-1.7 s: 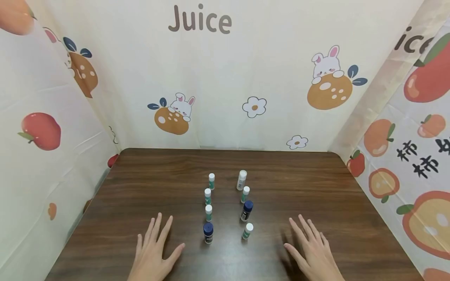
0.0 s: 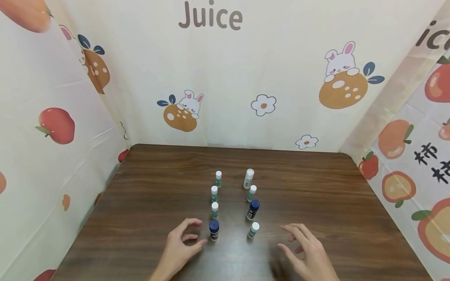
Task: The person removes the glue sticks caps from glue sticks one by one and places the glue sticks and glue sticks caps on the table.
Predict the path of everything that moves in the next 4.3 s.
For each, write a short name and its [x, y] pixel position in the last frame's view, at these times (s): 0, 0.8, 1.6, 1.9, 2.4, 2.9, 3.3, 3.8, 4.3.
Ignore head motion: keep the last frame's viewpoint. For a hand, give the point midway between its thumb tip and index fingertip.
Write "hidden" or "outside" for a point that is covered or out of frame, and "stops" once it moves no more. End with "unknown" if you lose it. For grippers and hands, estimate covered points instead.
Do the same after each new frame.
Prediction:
dark blue glue stick: [214, 233] [214, 232] [210, 228] [207, 227] [205, 228] [204, 227] stops
left hand: [203, 235] [214, 232] [212, 231] [209, 229] stops
right hand: [281, 240] [273, 237] [261, 231] [257, 229] [248, 226] [235, 223] [227, 222] [218, 225] [214, 227]

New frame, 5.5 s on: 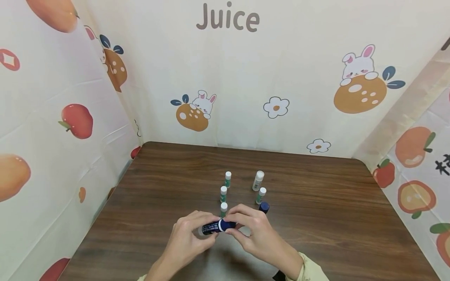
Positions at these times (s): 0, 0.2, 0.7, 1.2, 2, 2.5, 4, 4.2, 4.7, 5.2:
dark blue glue stick: [212, 228] [211, 229] [211, 231] [209, 230] [208, 226] [203, 217] [191, 186] [190, 183] [188, 176] [188, 177]
dark blue cap: [229, 225] [228, 226] [228, 227] [230, 225] [235, 221] [234, 222] [225, 237] [223, 237] [222, 239] [221, 240]
left hand: [218, 231] [218, 231] [218, 233] [214, 233] [211, 229] [203, 221] [191, 186] [190, 182] [188, 177] [188, 176]
right hand: [224, 230] [223, 230] [222, 233] [227, 230] [231, 226] [229, 228] [222, 243] [220, 242] [217, 244] [216, 245]

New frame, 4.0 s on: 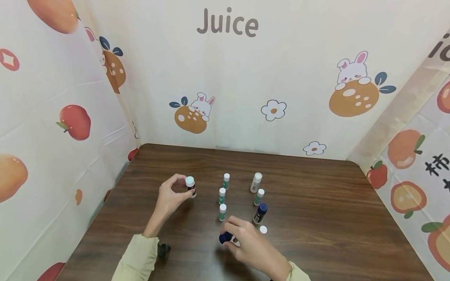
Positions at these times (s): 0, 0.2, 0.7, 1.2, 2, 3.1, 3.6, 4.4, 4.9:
dark blue glue stick: [191, 187] [190, 184] [187, 178] [187, 178] [188, 182] stops
left hand: [190, 187] [189, 184] [187, 178] [186, 178] [188, 183] [184, 188] [202, 201] [226, 219] [239, 225]
right hand: [222, 243] [220, 243] [217, 245] [215, 247] [216, 249] [220, 236] [227, 230] [246, 229] [259, 231]

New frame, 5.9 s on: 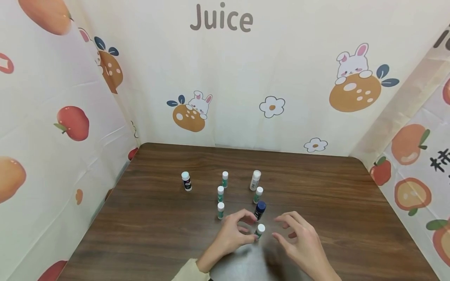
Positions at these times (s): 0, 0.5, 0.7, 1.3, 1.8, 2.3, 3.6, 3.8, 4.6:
green glue stick: [258, 234] [258, 234] [258, 233] [250, 227] [245, 226] [241, 227] [232, 229] [232, 225] [216, 210]
white cap: [261, 228] [261, 228] [261, 227] [257, 223] [255, 222] [255, 223] [248, 226] [251, 225] [267, 228]
left hand: [258, 231] [262, 235] [263, 235] [257, 230] [253, 228] [251, 229] [241, 232] [239, 228] [218, 213]
right hand: [274, 232] [278, 232] [280, 232] [276, 226] [266, 227] [255, 230] [249, 233] [251, 232] [264, 233]

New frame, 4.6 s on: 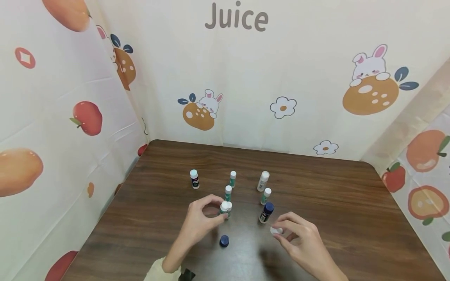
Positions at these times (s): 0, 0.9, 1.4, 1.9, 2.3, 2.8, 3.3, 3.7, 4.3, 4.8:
green glue stick: [225, 209] [204, 196] [194, 192] stops
white cap: [276, 230] [292, 248] [296, 253] [299, 257] [300, 260] stops
left hand: [226, 212] [205, 198] [195, 194] [192, 193] [193, 194] [194, 193] [191, 194] [195, 199] [207, 206] [214, 209]
right hand: [273, 235] [291, 252] [295, 258] [297, 262] [298, 266] [296, 264] [301, 256] [300, 249] [295, 243] [289, 236]

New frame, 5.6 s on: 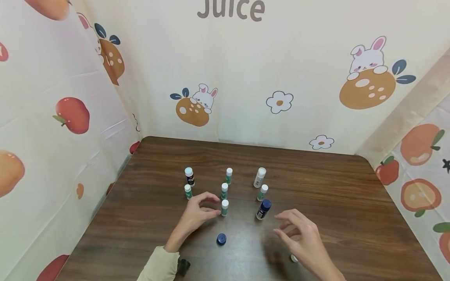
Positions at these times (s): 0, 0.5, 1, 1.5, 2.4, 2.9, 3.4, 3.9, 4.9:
white cap: [225, 203] [225, 203] [225, 203] [225, 203] [229, 204] [231, 208] [233, 209] [235, 210] [239, 213]
left hand: [219, 209] [223, 209] [225, 209] [226, 208] [228, 209] [230, 211] [231, 212] [231, 213] [230, 216]
right hand: [275, 228] [269, 224] [262, 221] [255, 217] [246, 211] [240, 211] [234, 214] [231, 215] [233, 218]

